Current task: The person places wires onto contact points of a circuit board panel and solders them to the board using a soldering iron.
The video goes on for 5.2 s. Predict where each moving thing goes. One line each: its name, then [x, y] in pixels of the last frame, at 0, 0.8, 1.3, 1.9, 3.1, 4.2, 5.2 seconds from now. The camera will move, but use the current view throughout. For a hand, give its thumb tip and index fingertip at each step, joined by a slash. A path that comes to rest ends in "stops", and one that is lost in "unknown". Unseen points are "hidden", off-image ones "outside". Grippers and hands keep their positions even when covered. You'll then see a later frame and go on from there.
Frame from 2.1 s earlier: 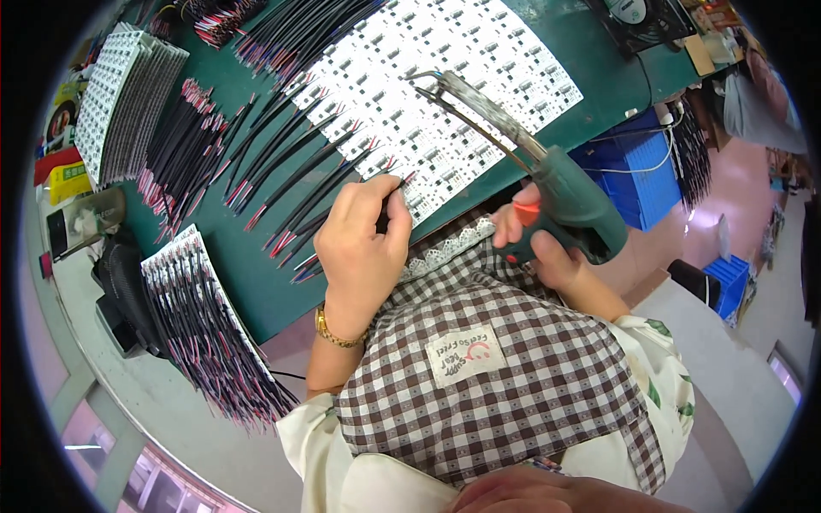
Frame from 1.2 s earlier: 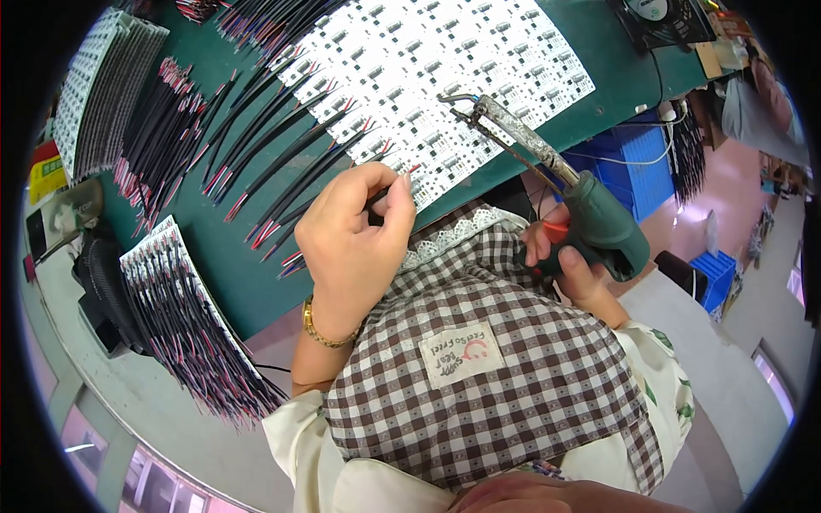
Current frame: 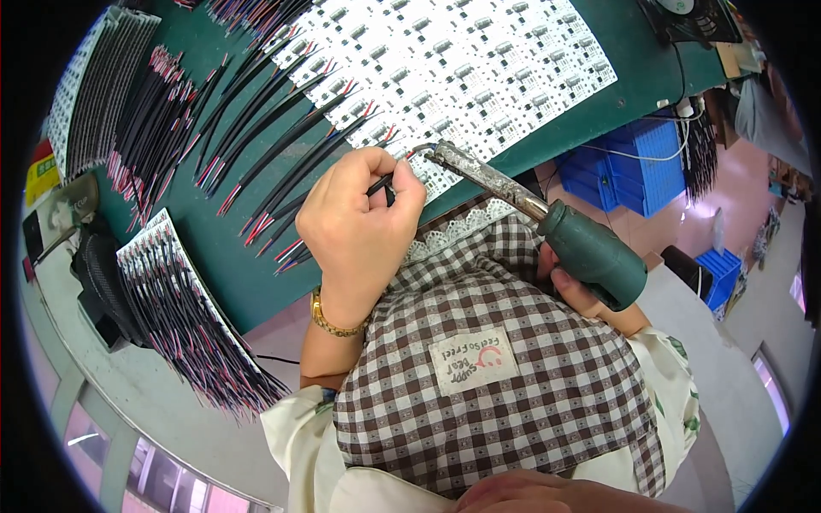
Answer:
green soldering gun: [575, 240] [586, 244] [600, 244] [580, 232] [611, 199] [607, 204] [567, 237]
black cable with red and white ends: [375, 189] [373, 178] [373, 181] [361, 159] [316, 200] stops
black cable with red and white ends: hidden hidden hidden hidden [200, 77] [172, 62] [377, 193]
left hand: [394, 165]/[383, 166] [399, 161]/[386, 165] [399, 162]/[385, 164] [392, 147]/[381, 149] [212, 68]/[206, 68] [175, 65]/[170, 64] [397, 174]/[387, 176]
right hand: [548, 277]/[545, 261] [555, 284]/[552, 258] [560, 283]/[562, 265] [551, 275]/[548, 254] [579, 243]/[567, 201] [568, 245]/[557, 200] [549, 278]/[543, 252]

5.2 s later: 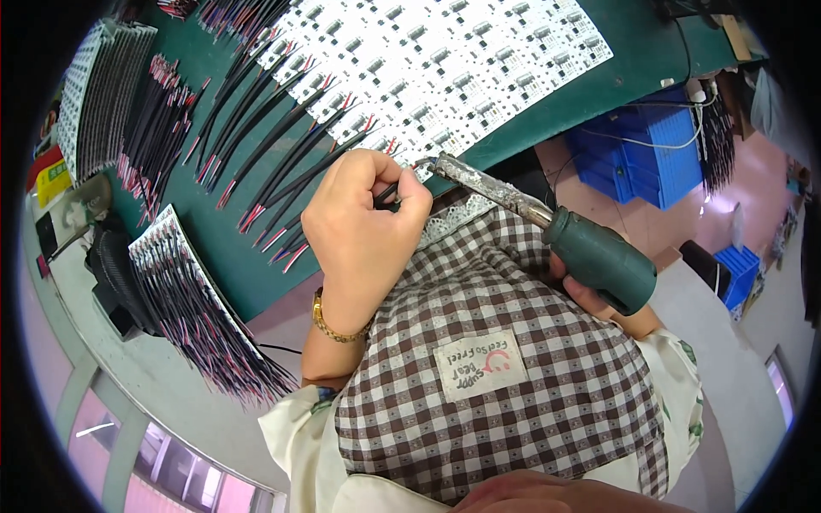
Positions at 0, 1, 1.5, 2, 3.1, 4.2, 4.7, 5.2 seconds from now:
green soldering gun: [580, 241] [591, 253] [610, 249] [592, 254] [631, 186] [637, 124] [602, 114] [604, 128]
white circuit board panel: [434, 56] [434, 56] [434, 56] [434, 56] [432, 56] [452, 104] stops
black cable with red and white ends: [381, 198] [381, 198] [381, 198] [381, 197] [380, 199] [353, 267] stops
bunch of black cables with blue and orange ends: hidden hidden hidden hidden hidden [143, 111] [163, 110] [286, 123]
right hand: [560, 282]/[554, 257] [565, 293]/[564, 248] [576, 297]/[570, 269] [570, 298]/[569, 255] [600, 231]/[583, 184] [610, 172]/[591, 125] [577, 166]/[556, 118] [568, 193]/[550, 134]

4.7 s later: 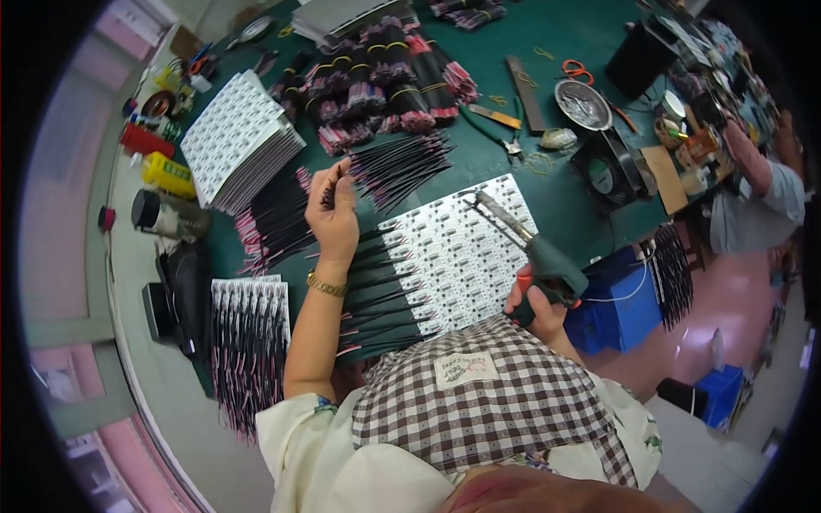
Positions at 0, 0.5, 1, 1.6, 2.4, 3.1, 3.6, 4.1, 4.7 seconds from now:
green soldering gun: [545, 259] [544, 263] [519, 267] [495, 274] [510, 277] [491, 272] [528, 259] [518, 270] [502, 286]
bunch of black cables with blue and orange ends: [330, 196] [381, 245] [374, 247] [374, 251] [373, 242] [372, 242] [368, 243] [369, 262] [376, 268]
left hand: [345, 177]/[347, 164] [399, 237]/[416, 223] [394, 244]/[409, 227] [393, 242]/[405, 226] [391, 232]/[405, 222] [394, 233]/[405, 225] [389, 232]/[401, 225] [389, 251]/[402, 241] [402, 254]/[412, 239]
right hand: [531, 289]/[521, 269] [524, 299]/[517, 276] [502, 303]/[496, 275] [482, 304]/[480, 292] [496, 313]/[491, 285] [485, 304]/[485, 303] [515, 292]/[506, 278] [503, 308]/[494, 289] [494, 319]/[488, 290]

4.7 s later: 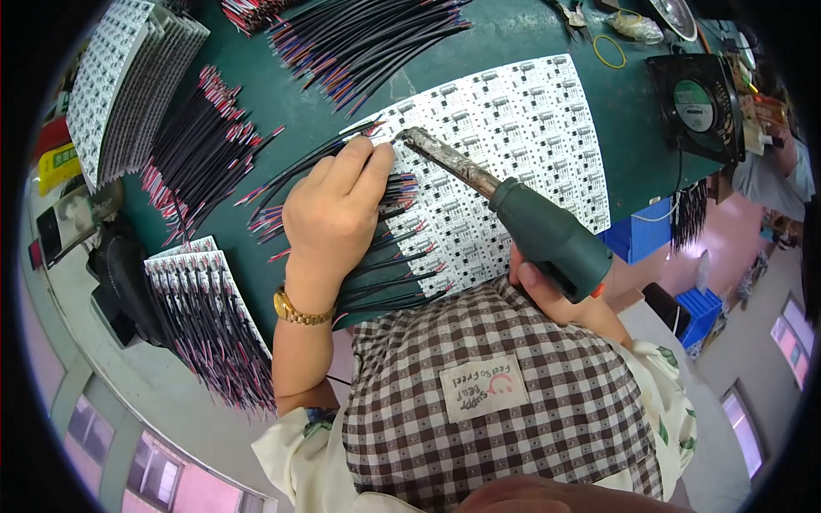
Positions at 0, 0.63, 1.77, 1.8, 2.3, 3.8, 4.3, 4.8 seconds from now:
green soldering gun: [530, 218] [555, 225] [565, 236] [568, 237] [549, 250] [548, 257] [530, 250] [552, 242]
left hand: [371, 173]/[385, 149] [361, 172]/[382, 151] [356, 179]/[387, 151] [357, 180]/[391, 149] [354, 197]/[377, 174] [373, 191]/[397, 171] [369, 195]/[394, 177] [364, 194]/[384, 175]
right hand: [518, 267]/[508, 221] [527, 275]/[524, 263] [549, 287]/[526, 237] [550, 288]/[527, 238] [534, 307]/[514, 249] [527, 304]/[513, 248] [516, 298]/[512, 279] [537, 298]/[511, 244]

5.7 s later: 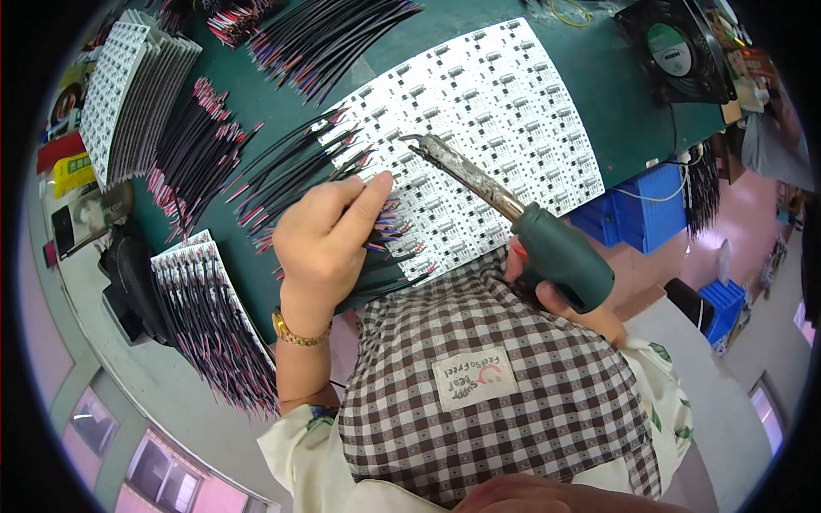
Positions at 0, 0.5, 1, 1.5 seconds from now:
right hand: [542, 286]/[512, 236] [520, 293]/[510, 272] [519, 297]/[510, 276] [538, 302]/[518, 254]

